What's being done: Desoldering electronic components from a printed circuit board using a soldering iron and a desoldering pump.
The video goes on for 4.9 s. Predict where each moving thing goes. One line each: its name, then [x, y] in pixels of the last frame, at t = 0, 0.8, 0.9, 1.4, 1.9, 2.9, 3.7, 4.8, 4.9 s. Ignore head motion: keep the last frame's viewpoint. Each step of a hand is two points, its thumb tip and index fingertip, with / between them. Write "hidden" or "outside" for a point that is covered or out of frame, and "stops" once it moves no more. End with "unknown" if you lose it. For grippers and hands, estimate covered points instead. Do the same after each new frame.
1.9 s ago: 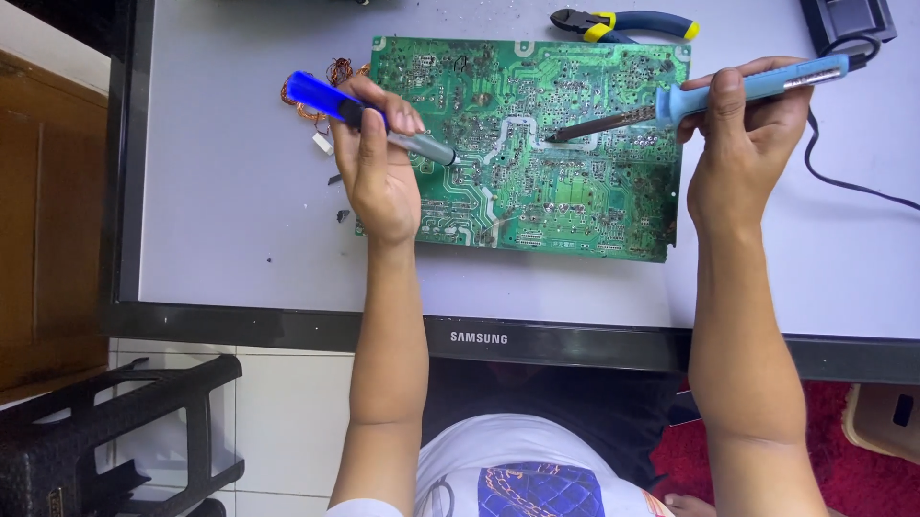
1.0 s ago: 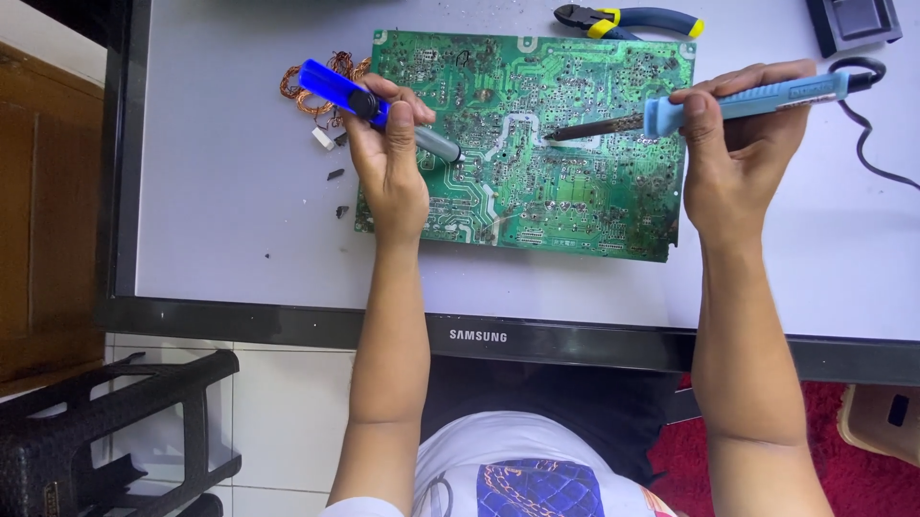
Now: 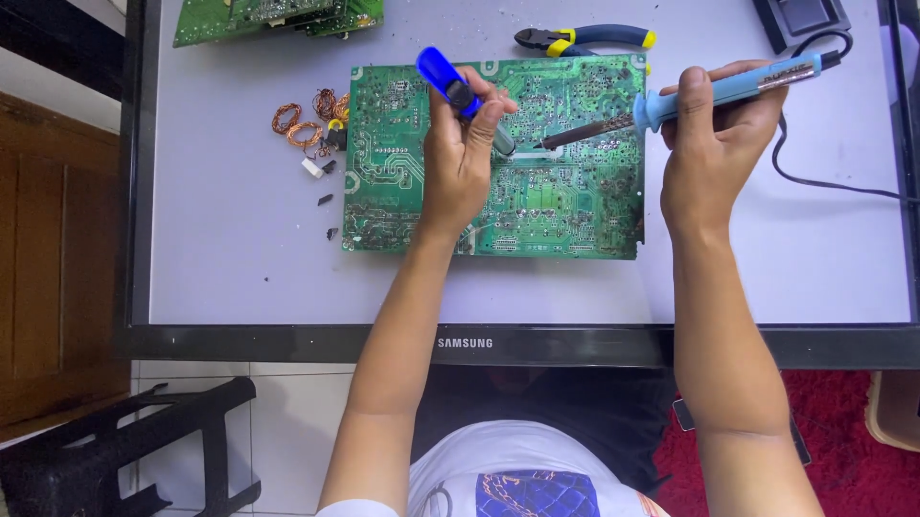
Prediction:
blue and grey desoldering pump: [469, 106] [390, 149] [390, 155] [399, 141] [383, 133] [365, 140] [370, 144] stops
light blue soldering iron: [681, 103] [649, 112] [664, 105] [651, 104] [651, 106] [598, 115] [606, 116] [589, 120] [590, 119]
left hand: [493, 104]/[490, 90] [349, 150]/[406, 148] [327, 159]/[414, 167] [384, 126]/[426, 148] [381, 124]/[408, 123] [385, 133]/[376, 118] [391, 139]/[384, 123] [403, 143]/[397, 128] [399, 141]/[395, 127]
right hand: [698, 67]/[718, 79] [674, 75]/[683, 84] [694, 70]/[703, 76] [683, 74]/[692, 81] [687, 77]/[695, 81] [620, 96]/[632, 95] [627, 94]/[640, 98] [611, 96]/[623, 98] [615, 95]/[624, 98]

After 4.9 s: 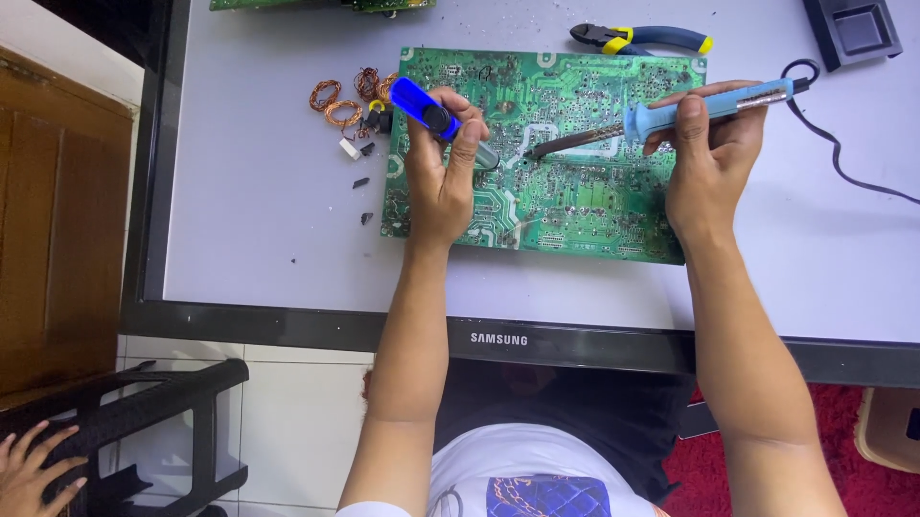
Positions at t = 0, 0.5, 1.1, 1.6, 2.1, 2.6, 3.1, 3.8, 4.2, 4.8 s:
right hand: [696, 95]/[698, 100] [697, 91]/[702, 97] [699, 90]/[703, 97] [691, 104]/[699, 97] [686, 113]/[698, 101] [695, 113]/[706, 100] [686, 111]/[699, 101] [687, 115]/[700, 105] [680, 118]/[693, 109] [694, 100]/[700, 103]

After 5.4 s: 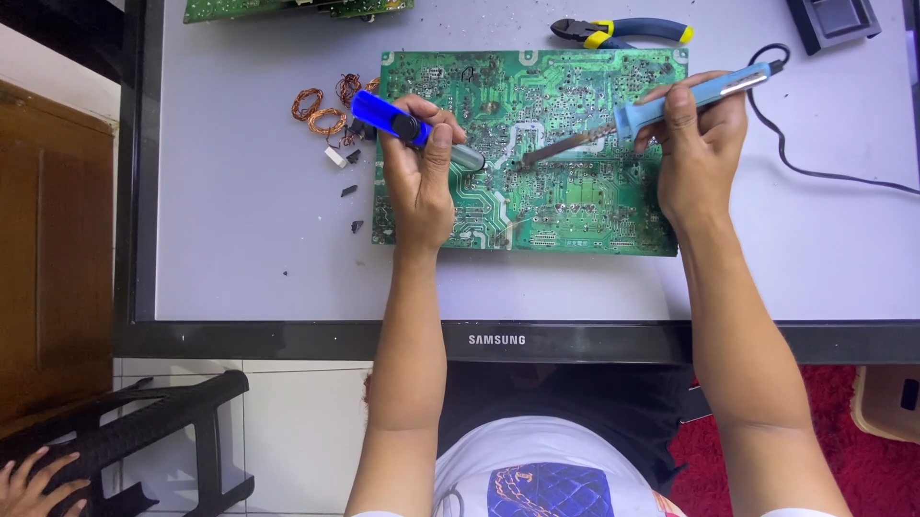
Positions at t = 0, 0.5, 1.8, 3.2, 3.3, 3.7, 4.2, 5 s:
light blue soldering iron: [647, 115] [646, 110] [634, 119] [650, 120] [648, 120] [648, 123] [646, 123] [620, 120]
right hand: [678, 86]/[676, 92] [670, 85]/[679, 92] [656, 92]/[669, 100] [673, 95]/[683, 102] [672, 95]/[686, 100] [675, 99]/[684, 106] [669, 99]/[688, 106] [615, 102]/[647, 96]

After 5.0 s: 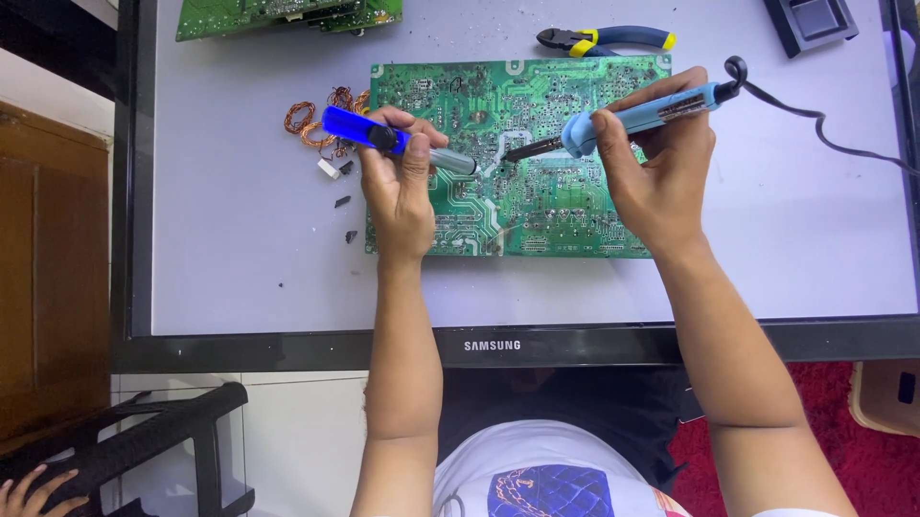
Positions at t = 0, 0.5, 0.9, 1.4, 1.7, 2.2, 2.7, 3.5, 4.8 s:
blue and grey desoldering pump: [400, 142] [401, 130] [415, 128] [435, 126] [453, 123] [416, 140] [406, 157] [430, 181] [409, 153]
light blue soldering iron: [604, 128] [600, 124] [614, 118] [627, 114] [660, 110] [630, 112] [631, 111] [690, 136] [682, 140]
left hand: [416, 136]/[409, 124] [416, 126]/[409, 115] [434, 125]/[426, 112] [453, 121]/[447, 108] [474, 121]/[468, 108] [435, 134]/[433, 123] [424, 151]/[419, 143] [381, 188]/[447, 192] [431, 151]/[420, 133]
right hand: [598, 110]/[629, 104] [592, 104]/[630, 97] [610, 97]/[639, 99] [653, 78]/[665, 83] [687, 73]/[699, 91] [648, 87]/[665, 86] [651, 83]/[664, 86] [728, 102]/[735, 100] [713, 109]/[730, 108]

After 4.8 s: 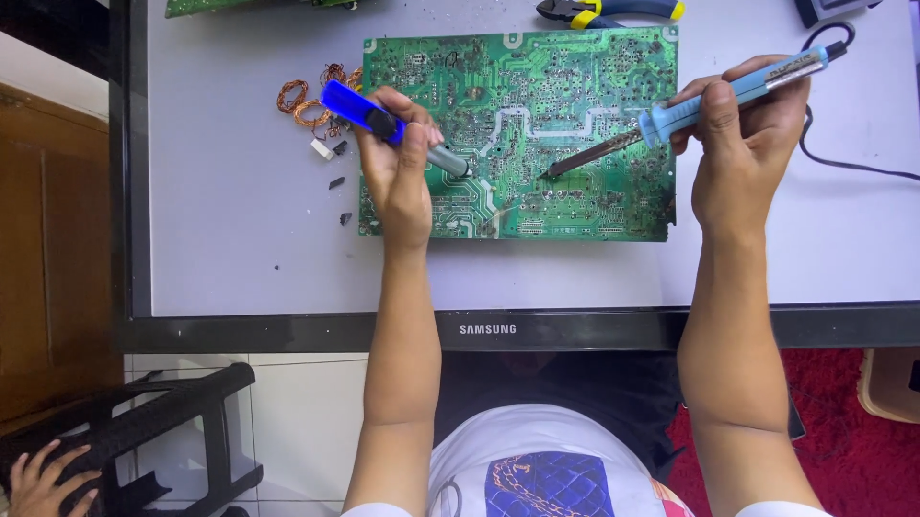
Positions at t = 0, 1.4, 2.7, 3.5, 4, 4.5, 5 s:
light blue soldering iron: [684, 115] [689, 110] [620, 40] [576, 22] [592, 26] [619, 24] [642, 32]
left hand: [418, 127]/[407, 109] [401, 124]/[388, 105] stops
right hand: [718, 80]/[737, 79] [727, 80]/[747, 78] outside/[625, 17] outside/[576, 1] outside/[590, 7] outside/[618, 4] outside

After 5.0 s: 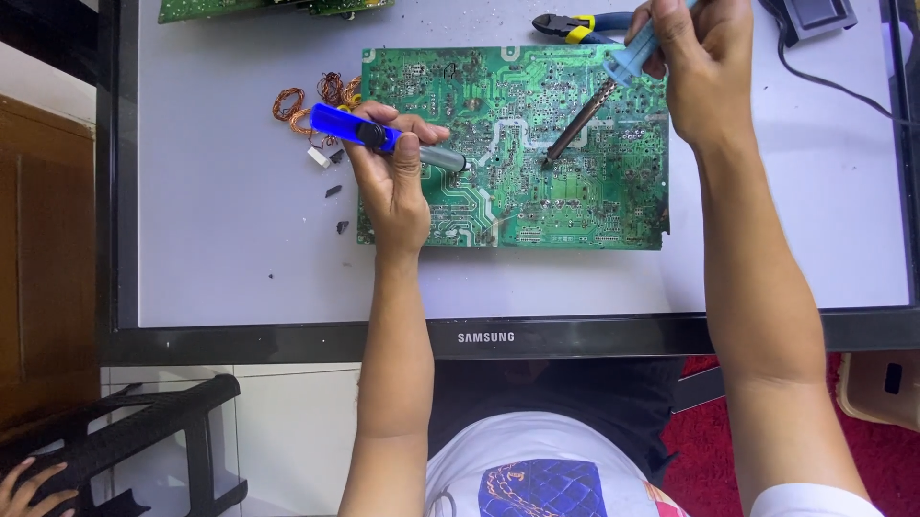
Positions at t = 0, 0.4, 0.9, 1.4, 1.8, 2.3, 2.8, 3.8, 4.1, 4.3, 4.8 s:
blue and grey desoldering pump: [388, 139] [388, 140] [388, 140] [391, 140] [392, 138] [452, 132] [490, 130] [428, 132] [432, 164] [437, 155] [443, 120]
light blue soldering iron: [637, 50] [684, 119] [690, 145] [675, 179] [671, 149] [662, 124] [692, 115] [706, 119] [699, 122] [715, 110] [697, 109]
left hand: [405, 134]/[394, 119] [406, 135]/[395, 119] [406, 136]/[395, 120] [410, 135]/[399, 123] [407, 133]/[398, 119] [475, 134]/[467, 116] [515, 133]/[507, 114] [427, 142]/[446, 131] [383, 178]/[452, 180] [414, 149]/[461, 177] [453, 116]/[472, 108]
right hand: outside/[658, 4] [725, 86]/[740, 90] [727, 124]/[745, 129] [690, 168]/[729, 170] [681, 134]/[720, 126] [661, 109]/[694, 93] [711, 85]/[737, 80] [732, 85]/[756, 85] [723, 85]/[750, 84] [756, 77]/[777, 79] [739, 79]/[753, 76]

